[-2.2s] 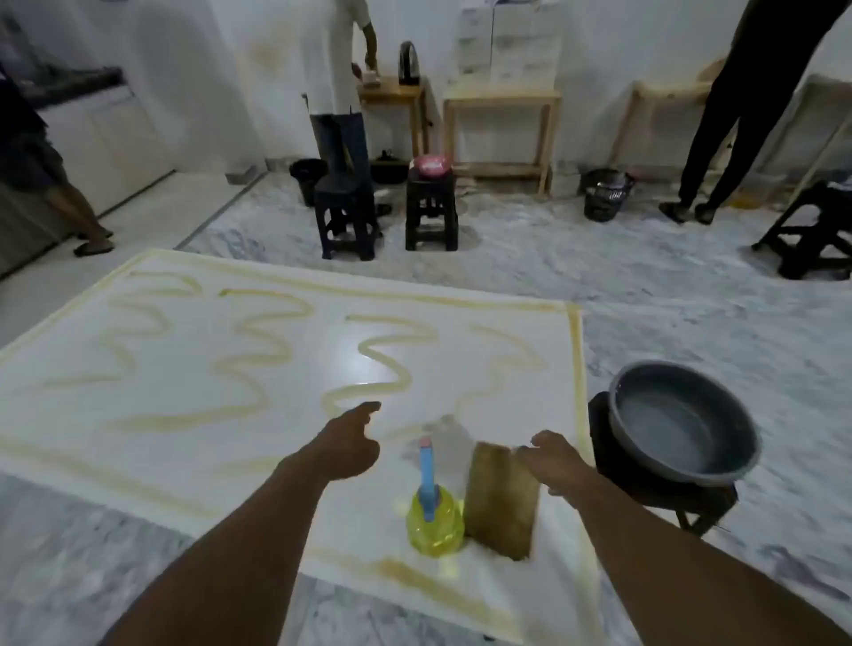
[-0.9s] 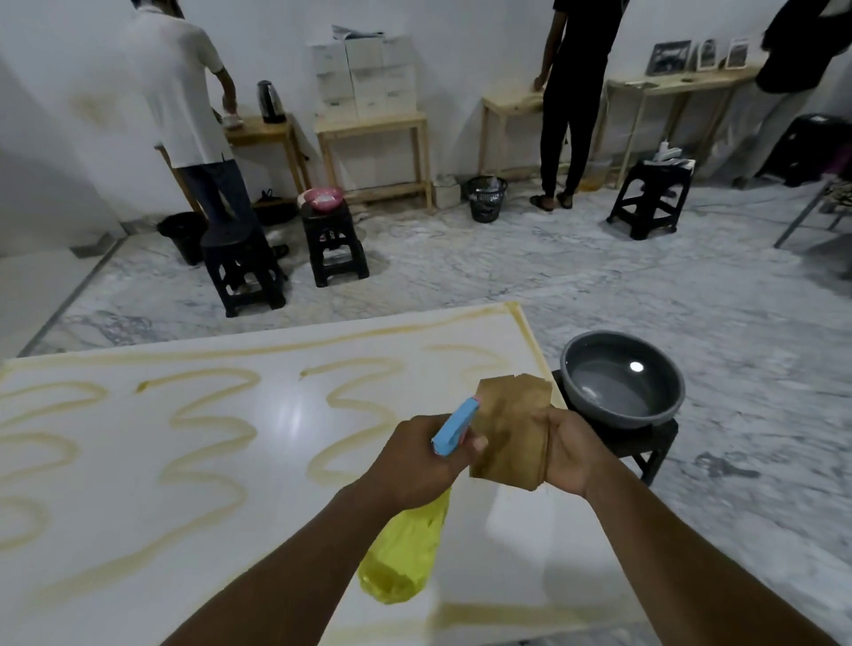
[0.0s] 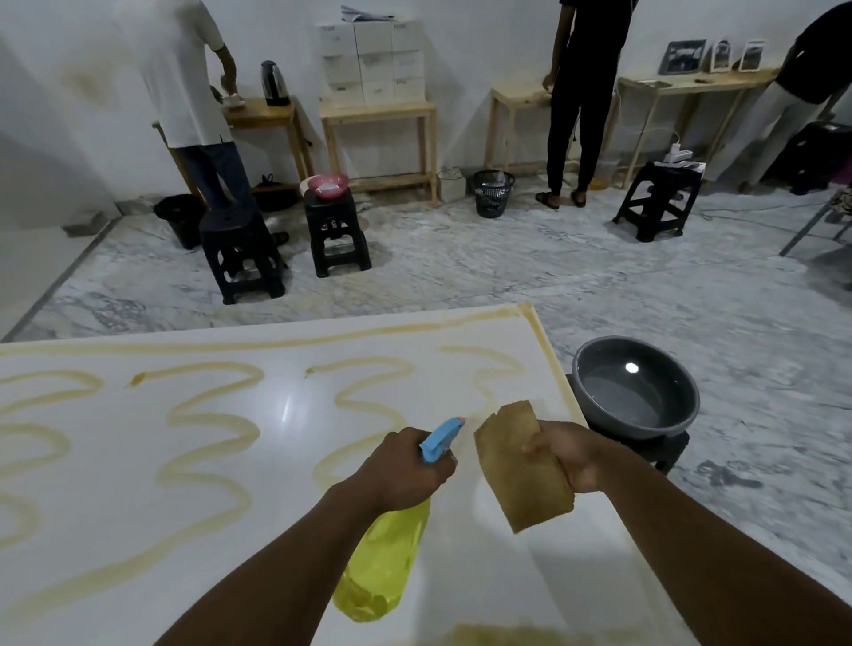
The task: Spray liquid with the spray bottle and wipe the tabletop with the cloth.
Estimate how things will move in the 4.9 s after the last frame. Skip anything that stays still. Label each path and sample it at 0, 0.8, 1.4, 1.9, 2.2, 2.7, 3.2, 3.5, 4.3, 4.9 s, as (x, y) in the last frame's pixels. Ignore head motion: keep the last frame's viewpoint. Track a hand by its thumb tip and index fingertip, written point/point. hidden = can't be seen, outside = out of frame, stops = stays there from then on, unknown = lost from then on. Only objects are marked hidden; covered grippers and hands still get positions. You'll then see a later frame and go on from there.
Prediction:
yellow spray bottle with blue trigger head: (395, 530) (407, 451) outside (333, 498) (339, 447) (306, 517) (198, 641) (218, 525) (216, 556) outside
folded brown cloth: (523, 466) (494, 350) (484, 551) (474, 357) (449, 331) (433, 467) (413, 556) (393, 377) (376, 475) (360, 540)
left hand: (453, 455)/(439, 469) (426, 399)/(424, 404) (376, 541)/(377, 539) (362, 424)/(364, 430) (359, 386)/(358, 394) (337, 440)/(334, 449) (248, 521)/(245, 539) (259, 436)/(251, 455) (252, 466)/(249, 481) (172, 523)/(167, 545)
right hand: (522, 447)/(509, 440) (485, 368)/(476, 351) (480, 570)/(453, 552) (468, 353)/(472, 358) (445, 339)/(437, 332) (423, 499)/(409, 473) (413, 532)/(409, 543) (385, 375)/(394, 382) (367, 505)/(357, 480) (355, 522)/(365, 527)

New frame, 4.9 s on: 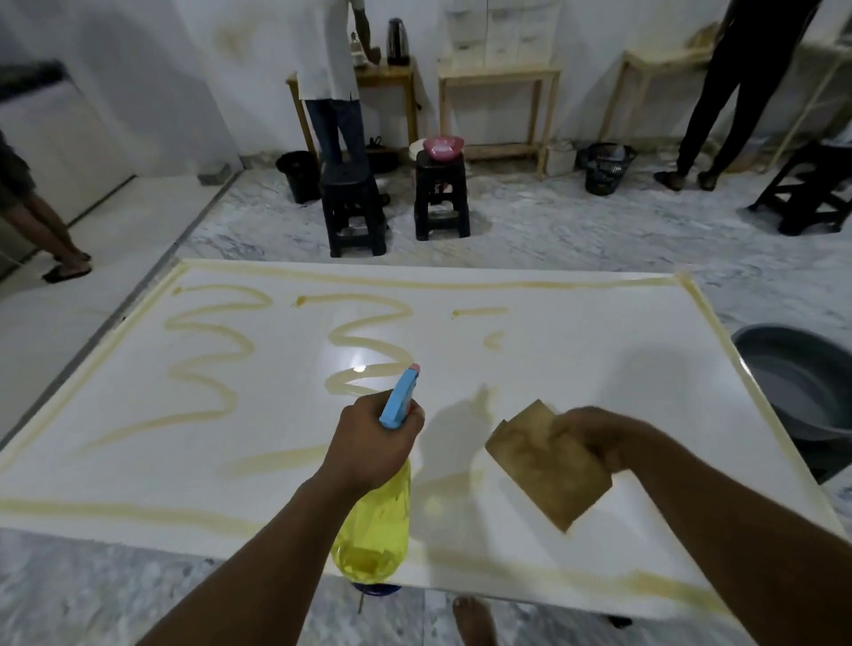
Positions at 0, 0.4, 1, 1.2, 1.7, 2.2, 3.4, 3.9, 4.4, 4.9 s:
yellow spray bottle with blue trigger head: (378, 501) (395, 391) (361, 441) (330, 514) (299, 528) (315, 417) (196, 509) (249, 407) (168, 517) (83, 571)
folded brown cloth: (549, 465) (494, 259) (479, 386) (474, 465) (477, 466) (441, 281) (398, 428) (393, 301) (366, 443) (322, 526)
left hand: (415, 405)/(405, 424) (419, 327)/(409, 345) (389, 373)/(381, 388) (368, 428)/(359, 444) (346, 435)/(338, 450) (348, 353)/(338, 365) (250, 423)/(236, 442) (287, 352)/(280, 361) (224, 436)/(211, 450) (155, 471)/(141, 491)
right hand: (548, 446)/(546, 456) (496, 273)/(503, 278) (471, 411)/(459, 393) (462, 503)/(450, 474) (483, 443)/(480, 454) (456, 293)/(448, 293) (393, 409)/(400, 414) (389, 310)/(380, 306) (365, 476)/(346, 459) (317, 507)/(328, 504)

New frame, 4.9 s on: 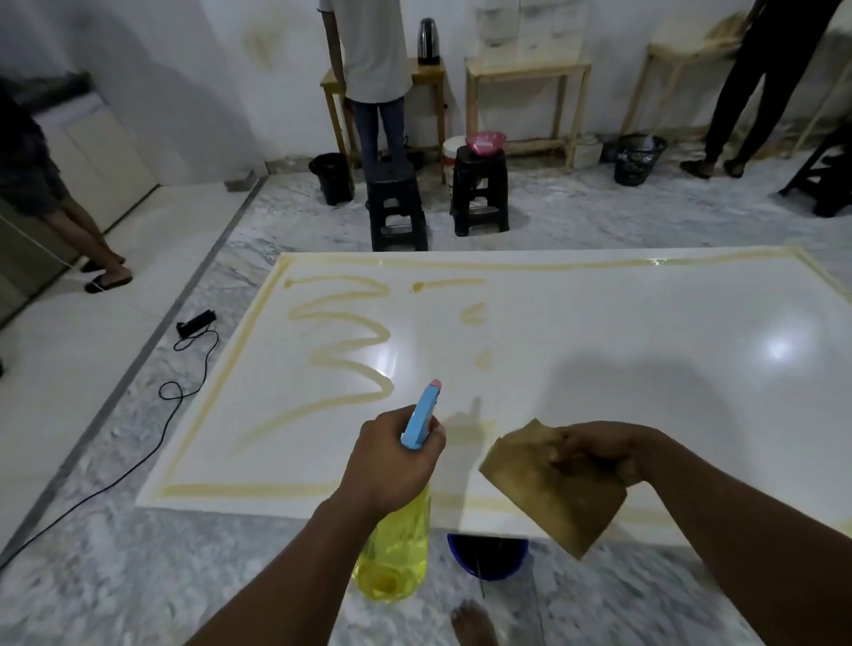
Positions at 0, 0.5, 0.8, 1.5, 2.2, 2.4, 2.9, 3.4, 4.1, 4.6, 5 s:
yellow spray bottle with blue trigger head: (399, 522) (394, 378) (389, 384) (299, 522) (315, 352) (317, 350) (264, 467) (211, 487) (251, 350) (196, 423) (126, 473)
folded brown cloth: (552, 485) (477, 246) (476, 296) (458, 450) (420, 243) (430, 283) (428, 401) (403, 418) (378, 276) (364, 377) (321, 435)
left hand: (437, 427)/(428, 447) (419, 325)/(416, 333) (414, 337)/(412, 341) (341, 427)/(331, 448) (343, 303)/(337, 315) (340, 308)/(338, 319) (303, 395)/(295, 410) (255, 403)/(247, 421) (283, 307)/(279, 314) (240, 365)/(229, 374) (182, 394)/(169, 414)
right hand: (551, 465)/(544, 466) (494, 252)/(479, 253) (474, 312)/(463, 304) (486, 456)/(469, 459) (438, 255)/(422, 253) (428, 298)/(417, 285) (423, 427)/(409, 400) (404, 396)/(404, 404) (369, 284)/(368, 280) (360, 402)/(348, 379) (323, 429)/(322, 439)

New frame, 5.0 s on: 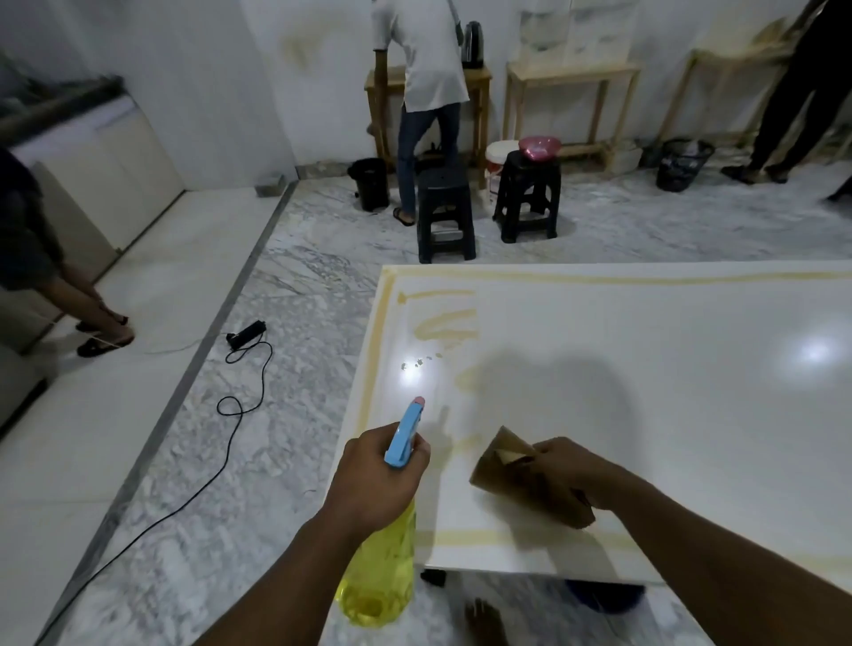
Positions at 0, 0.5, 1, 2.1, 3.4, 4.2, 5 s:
yellow spray bottle with blue trigger head: (382, 541) (379, 388) (376, 387) (326, 394) (219, 488) (259, 366) (177, 484)
folded brown cloth: (527, 478) (490, 278) (471, 320) (453, 304) (423, 473) (412, 292) (396, 483)
left hand: (421, 441)/(408, 465) (404, 329)/(394, 343) (398, 335)/(392, 346) (354, 334)/(342, 350) (272, 403)/(251, 423) (294, 329)/(291, 332) (240, 415)/(216, 430)
right hand: (532, 472)/(527, 482) (494, 275)/(487, 280) (465, 338)/(461, 331) (457, 300)/(448, 300) (429, 449)/(432, 457) (404, 306)/(402, 299) (383, 504)/(383, 486)

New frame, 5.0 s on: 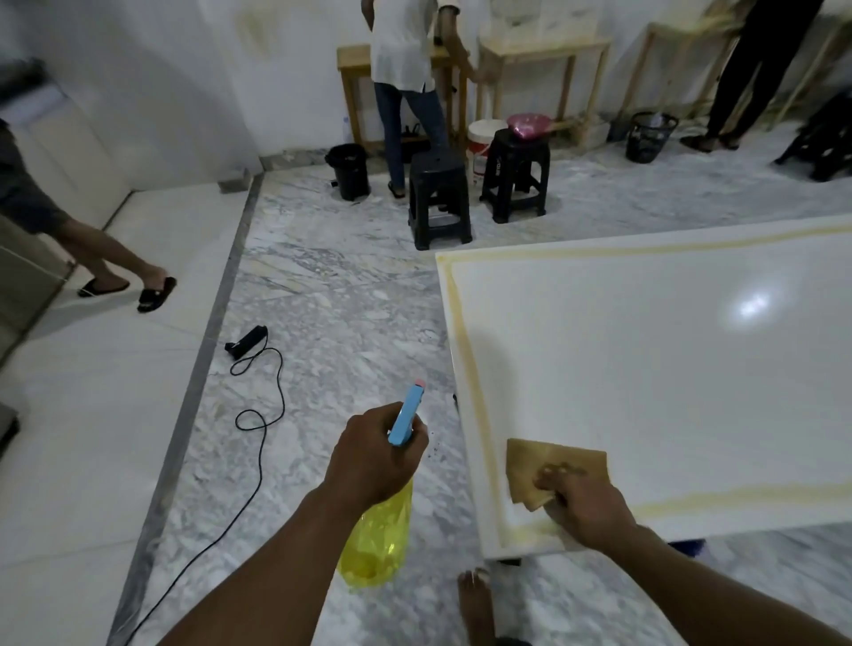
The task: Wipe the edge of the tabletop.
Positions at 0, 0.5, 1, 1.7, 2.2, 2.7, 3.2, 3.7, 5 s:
yellow spray bottle with blue trigger head: (382, 512) (390, 404) (418, 359) (397, 282) (361, 283) (362, 296) (373, 322) (368, 419) (364, 358)
folded brown cloth: (554, 473) (571, 332) (534, 303) (499, 258) (463, 214) (452, 257) (457, 291) (479, 399) (454, 323)
left hand: (421, 426)/(408, 445) (432, 340)/(422, 353) (479, 317)/(459, 321) (447, 262)/(430, 257) (399, 258)/(386, 262) (401, 275)/(394, 282) (412, 299)/(403, 304) (418, 387)/(405, 390) (409, 341)/(395, 338)
right hand: (550, 496)/(536, 478) (596, 312)/(570, 313) (555, 277)/(531, 285) (510, 241)/(500, 244) (458, 223)/(464, 220) (430, 256)/(443, 244) (436, 291)/(448, 273) (453, 399)/(467, 366) (471, 300)/(456, 299)

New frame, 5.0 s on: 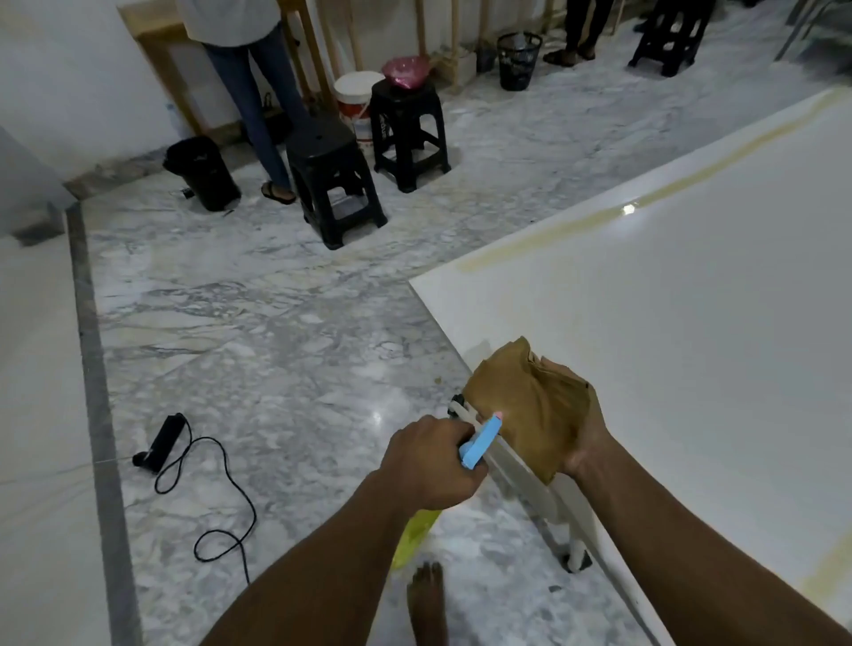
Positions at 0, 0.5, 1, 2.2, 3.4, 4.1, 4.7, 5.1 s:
yellow spray bottle with blue trigger head: (426, 514) (321, 425) (374, 481) (673, 641) outside outside outside outside
folded brown cloth: (528, 406) (431, 292) (467, 351) outside (849, 334) outside outside outside
left hand: (477, 458)/(456, 461) (364, 373)/(351, 381) (417, 427)/(399, 432) (753, 556)/(714, 560) outside outside outside outside
right hand: (538, 365)/(515, 368) (399, 312)/(405, 289) (453, 367)/(440, 336) outside (842, 273)/(809, 336) outside (849, 545)/outside outside

